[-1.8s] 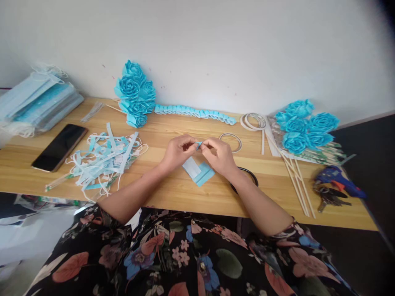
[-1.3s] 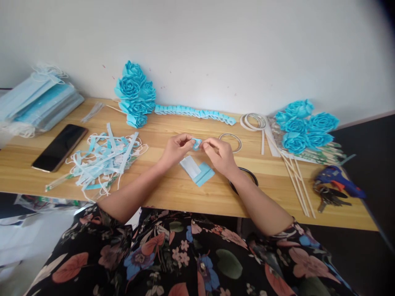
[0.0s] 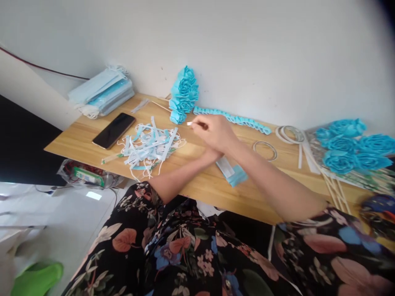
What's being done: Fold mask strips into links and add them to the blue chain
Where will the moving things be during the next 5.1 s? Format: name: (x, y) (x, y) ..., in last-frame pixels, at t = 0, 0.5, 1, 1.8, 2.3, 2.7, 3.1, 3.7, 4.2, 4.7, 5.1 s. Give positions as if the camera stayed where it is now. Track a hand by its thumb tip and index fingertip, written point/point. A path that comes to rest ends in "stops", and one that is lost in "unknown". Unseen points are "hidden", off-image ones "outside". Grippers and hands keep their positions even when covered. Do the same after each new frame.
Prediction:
small folded blue mask piece: hidden hidden (257, 154) (317, 177) (312, 184) (308, 184) (307, 184) (305, 182) (329, 182) (262, 150) (258, 143)
clear pen with green tip: (111, 158) (111, 158) (111, 158) hidden hidden hidden (112, 156) (132, 153) stops
right hand: (195, 126)/(194, 132) (210, 116)/(200, 117) (263, 162)/(257, 160) (311, 184)/(316, 186) (304, 194)/(312, 192) (303, 194)/(309, 191) (302, 194)/(308, 193) (301, 191)/(305, 191) (319, 189)/(328, 192) (262, 159)/(262, 162) (260, 151)/(257, 154)

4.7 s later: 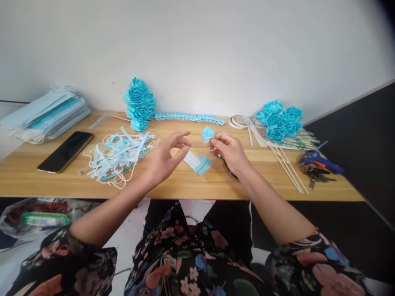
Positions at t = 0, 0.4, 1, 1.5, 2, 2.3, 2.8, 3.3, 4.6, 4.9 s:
left hand: (186, 148)/(189, 135) (205, 135)/(201, 137) (204, 134)/(198, 140) (203, 134)/(198, 141) (204, 140)/(203, 142) (203, 141)/(204, 141) (203, 142)/(203, 144) (202, 142)/(203, 145) (201, 139)/(200, 143) (201, 137)/(200, 142)

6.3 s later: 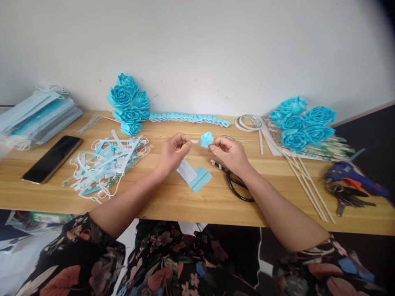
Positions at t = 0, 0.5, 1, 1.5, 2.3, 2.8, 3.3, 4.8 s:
small folded blue mask piece: (207, 140) (212, 132) (229, 122) (252, 114) (238, 119) (237, 117) (232, 118) (231, 119)
left hand: (191, 143)/(188, 146) (114, 140)/(116, 142) (102, 153)/(110, 152) (172, 139)/(177, 131) (218, 127)/(220, 127) stops
right hand: (210, 147)/(213, 152) (213, 140)/(215, 145) (227, 128)/(230, 132) (248, 118)/(252, 122) (240, 124)/(241, 124) (237, 121)/(240, 121) (233, 122)/(236, 123) (231, 124)/(233, 125)

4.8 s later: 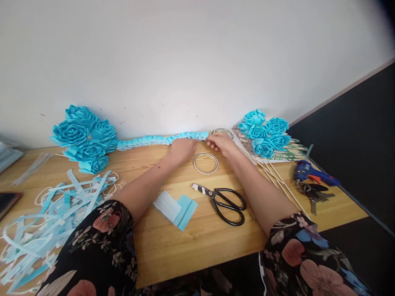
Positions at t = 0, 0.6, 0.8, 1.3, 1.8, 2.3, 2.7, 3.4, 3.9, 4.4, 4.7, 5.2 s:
left hand: (194, 145)/(195, 144) (193, 144)/(197, 138) (195, 144)/(198, 140) (195, 144)/(198, 142) (194, 145)/(199, 142) (195, 144)/(198, 144) (195, 144)/(199, 143) (193, 145)/(196, 135) (161, 167)/(166, 162) (143, 191)/(150, 184) (147, 189)/(154, 182) (157, 171)/(164, 166)
right hand: (206, 140)/(208, 141) (206, 142)/(208, 142) (207, 142)/(208, 143) (208, 140)/(208, 144) (212, 138)/(202, 137) (211, 139)/(203, 138) (214, 137)/(205, 131) (215, 137)/(206, 128) (215, 136)/(206, 128) (213, 136)/(204, 127) (206, 138)/(201, 130) (199, 144)/(198, 132)

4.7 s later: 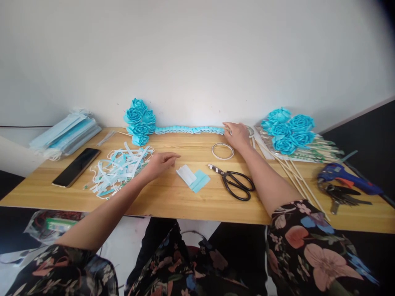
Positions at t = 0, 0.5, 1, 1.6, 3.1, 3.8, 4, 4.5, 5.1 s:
left hand: (175, 159)/(179, 158) (183, 149)/(188, 148) (186, 136)/(188, 138) stops
right hand: (226, 131)/(223, 124) (219, 136)/(220, 126) (208, 133)/(204, 130) (197, 131)/(197, 132) (197, 128)/(194, 130) (198, 128)/(195, 130) (198, 126)/(195, 127) (199, 127)/(196, 128) (198, 128)/(196, 131)

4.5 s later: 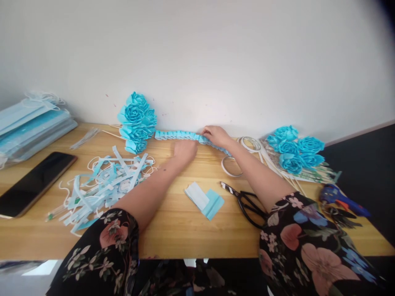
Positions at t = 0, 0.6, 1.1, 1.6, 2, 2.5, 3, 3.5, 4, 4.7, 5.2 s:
right hand: (205, 134)/(201, 135) (204, 136)/(201, 138) (209, 136)/(205, 136) (206, 139)/(203, 137) (204, 138)/(202, 136) (204, 138)/(201, 136) (203, 138)/(200, 136) (206, 135)/(203, 136) (207, 138)/(200, 139) (263, 181)/(251, 175) (239, 177)/(234, 174)

